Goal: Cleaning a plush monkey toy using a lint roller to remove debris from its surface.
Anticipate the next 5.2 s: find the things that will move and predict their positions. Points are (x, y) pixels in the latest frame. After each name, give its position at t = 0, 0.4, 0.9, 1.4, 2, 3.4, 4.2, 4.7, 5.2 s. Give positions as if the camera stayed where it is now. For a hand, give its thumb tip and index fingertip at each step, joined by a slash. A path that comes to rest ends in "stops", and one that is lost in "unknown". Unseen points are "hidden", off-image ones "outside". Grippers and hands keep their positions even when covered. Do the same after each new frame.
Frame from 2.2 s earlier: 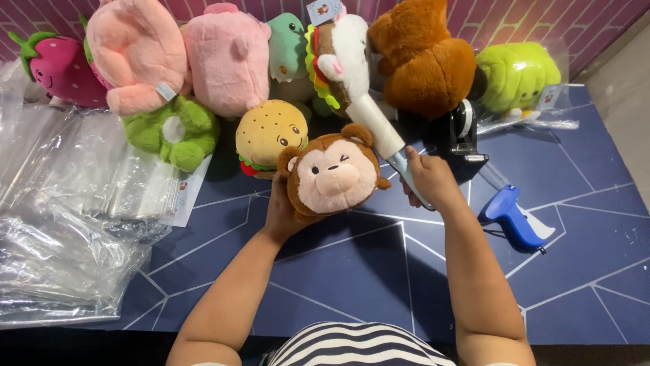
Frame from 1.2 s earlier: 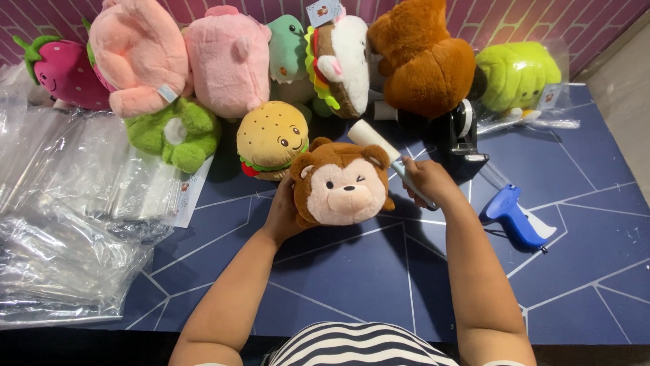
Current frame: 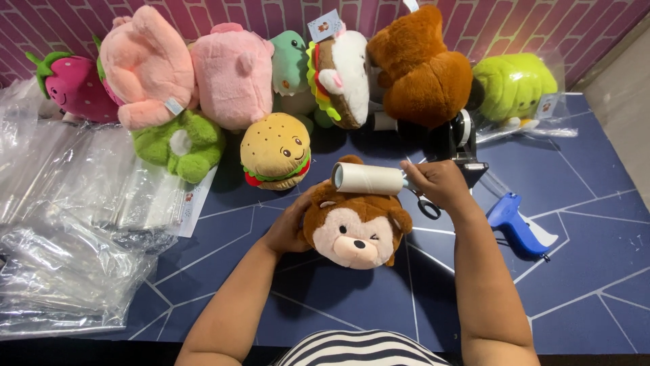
brown plush monkey: (355, 222) (349, 190) (334, 212) (346, 223) (358, 237) (362, 242) (356, 228) (339, 211) (345, 212)
lint roller with light blue handle: (382, 181) (377, 154) (372, 169) (376, 173) (392, 192) (391, 199) (376, 176) (371, 174) (390, 167)
left hand: (335, 239)/(329, 194) (326, 218)/(305, 171) (308, 196)/(293, 175) (330, 220)/(315, 175) (350, 258)/(334, 193) (358, 268)/(339, 206) (340, 241)/(324, 194) (327, 225)/(304, 185) (335, 234)/(312, 187)
right hand: (403, 164)/(411, 187) (398, 157)/(405, 187) (393, 163)/(397, 193) (399, 163)/(407, 193) (414, 174)/(426, 201) (409, 183)/(420, 208) (399, 169)/(407, 195) (394, 165)/(398, 193) (415, 156)/(418, 186)

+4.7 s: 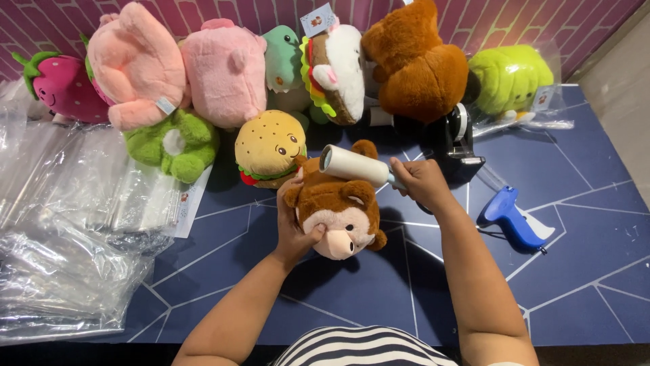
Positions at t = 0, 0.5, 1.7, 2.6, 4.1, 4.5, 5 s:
lint roller with light blue handle: (369, 170) (388, 163) (385, 150) (372, 188) (375, 167) (381, 172) (383, 153)
left hand: (325, 223)/(301, 183) (333, 232)/(310, 184) (339, 239)/(318, 191) stops
right hand: (392, 161)/(396, 189) (412, 151)/(416, 181) (408, 155)/(404, 178) (389, 169)/(397, 194) (402, 159)/(409, 186) (401, 160)/(405, 186) (407, 154)/(408, 179)

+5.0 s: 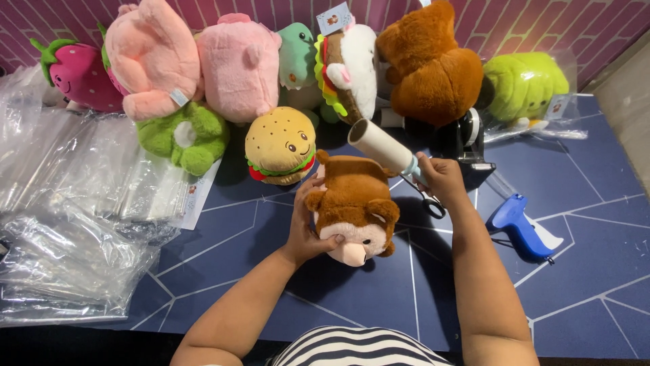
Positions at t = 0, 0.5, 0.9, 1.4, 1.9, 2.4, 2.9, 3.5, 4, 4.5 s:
brown plush monkey: (354, 208) (355, 209) (357, 213) (365, 215) (368, 214) (369, 211) (368, 210) (366, 207) (364, 211) (350, 191)
lint roller with light blue handle: (393, 155) (386, 154) (383, 171) (388, 181) (402, 161) (398, 153) (393, 156) (389, 153) (380, 166) (434, 122)
left hand: (344, 237)/(323, 188) (345, 237)/(324, 188) (346, 239)/(326, 189) (356, 246)/(340, 190) (358, 251)/(345, 190) (356, 245)/(345, 195) (354, 243)/(342, 193) (350, 238)/(338, 187) (350, 235)/(336, 184) (334, 209)/(310, 173)
right hand: (417, 156)/(417, 182) (418, 155)/(420, 181) (410, 162)/(415, 189) (421, 162)/(430, 190) (434, 152)/(438, 184) (436, 147)/(442, 178) (431, 152)/(436, 180) (424, 150)/(429, 180) (420, 156)/(427, 183) (456, 132)/(430, 164)

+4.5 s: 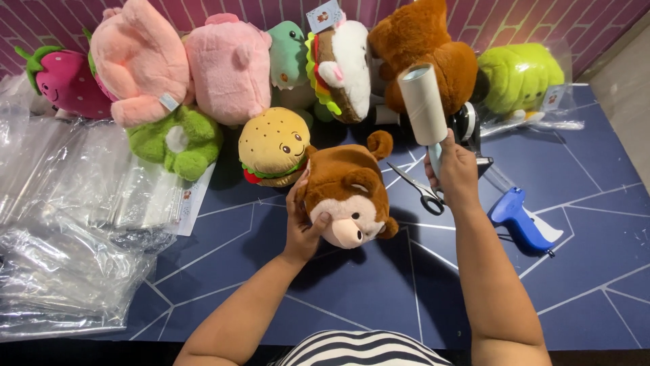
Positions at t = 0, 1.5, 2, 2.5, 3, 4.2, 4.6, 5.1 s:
brown plush monkey: (345, 193) (364, 187) (356, 193) (351, 188) (351, 186) (356, 192) stops
lint roller with light blue handle: (428, 120) (407, 149) (399, 153) (418, 175) (401, 181) (394, 168) (402, 162) (403, 164)
left hand: (330, 211)/(304, 176) (350, 221)/(316, 180) (347, 236)/(308, 174) (340, 226)/(307, 174) (341, 223)/(310, 176) (343, 230)/(313, 179) stops
right hand: (450, 129)/(426, 162) (414, 184)/(403, 189) (408, 187)/(398, 187) (427, 202)/(421, 200) (412, 207)/(414, 200) (408, 195)/(409, 199) (414, 190)/(410, 196) (414, 191)/(411, 193)

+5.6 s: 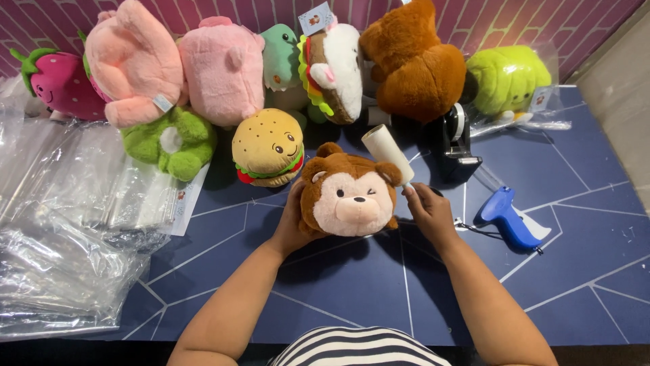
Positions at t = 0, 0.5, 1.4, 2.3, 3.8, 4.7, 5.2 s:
right hand: (406, 188)/(402, 189) (407, 189)/(403, 188) (403, 190)/(407, 189) (403, 189)/(404, 187) (400, 188)/(402, 190) (413, 192)/(417, 183) (413, 198)/(420, 186)

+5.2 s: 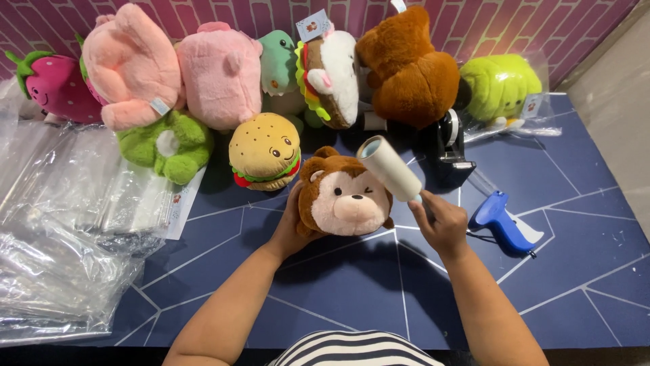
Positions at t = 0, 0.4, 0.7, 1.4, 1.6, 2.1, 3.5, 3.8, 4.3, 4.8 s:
lint roller with light blue handle: (398, 178) (426, 155) (380, 160) (394, 155) (388, 173) (403, 160) (404, 168) (396, 173) stops
right hand: (410, 203)/(416, 191) (442, 177)/(442, 166) (407, 166)/(407, 150) (418, 179)/(420, 168) (406, 201)/(412, 190) (414, 190)/(419, 184) (414, 192)/(405, 201) (403, 198)/(397, 205) stops

